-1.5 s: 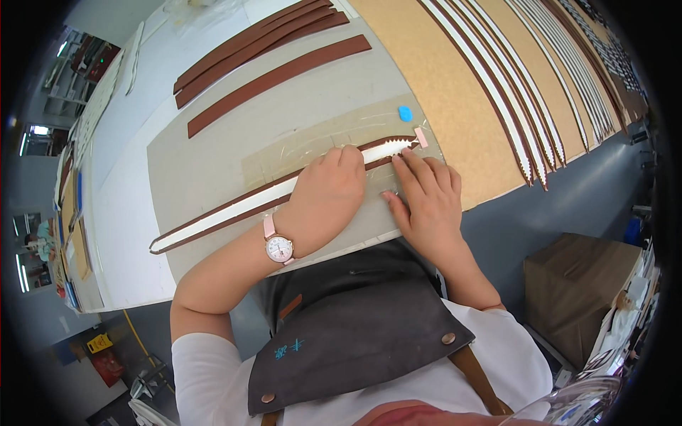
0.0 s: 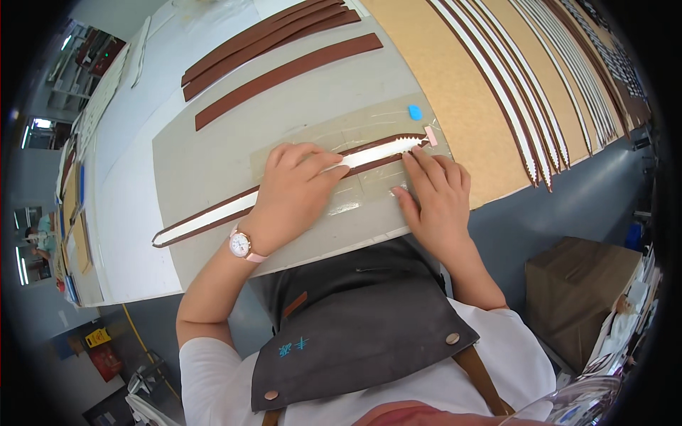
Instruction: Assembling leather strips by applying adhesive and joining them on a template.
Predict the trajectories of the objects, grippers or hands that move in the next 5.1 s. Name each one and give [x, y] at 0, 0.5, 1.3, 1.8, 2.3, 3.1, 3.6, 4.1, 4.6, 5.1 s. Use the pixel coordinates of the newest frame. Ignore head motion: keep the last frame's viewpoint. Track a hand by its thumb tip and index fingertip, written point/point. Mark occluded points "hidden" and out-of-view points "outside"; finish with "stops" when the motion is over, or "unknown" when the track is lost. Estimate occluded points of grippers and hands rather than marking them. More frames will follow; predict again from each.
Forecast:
brown leather strap with white lining and pointed ends: [290, 184] [290, 184] [290, 184] [290, 184] [290, 184] [288, 185] [268, 196] [266, 200] [263, 199] [256, 201]
left hand: [325, 180]/[339, 169] [323, 184]/[346, 169] [325, 186]/[349, 169] [325, 183]/[348, 169] [326, 186]/[350, 171] [325, 187]/[350, 170] [327, 195]/[351, 174] [329, 194]/[351, 180] [313, 202]/[321, 185] [317, 200]/[332, 175]
right hand: [400, 190]/[409, 156] [402, 191]/[409, 156] [401, 191]/[410, 157] [402, 192]/[410, 157] [402, 192]/[410, 157] [398, 182]/[404, 151] [370, 173]/[357, 143] [372, 176]/[357, 152] [366, 176]/[352, 153] [378, 176]/[353, 147]

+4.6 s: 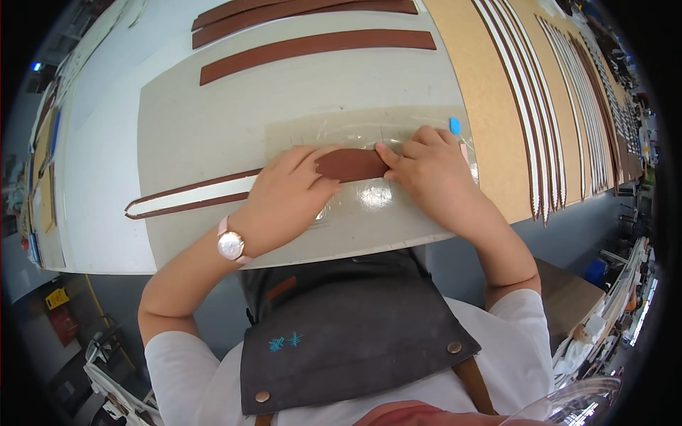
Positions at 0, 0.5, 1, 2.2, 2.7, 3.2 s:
left hand: [328, 193]/[341, 177] [334, 192]/[357, 170] [339, 184]/[365, 168] [336, 191]/[366, 172] [329, 192]/[355, 171] [319, 193]/[340, 175]
right hand: [390, 177]/[379, 149] [401, 180]/[382, 144] [402, 181]/[380, 144] [395, 202]/[391, 177] [390, 204]/[391, 186] [387, 207]/[392, 181]

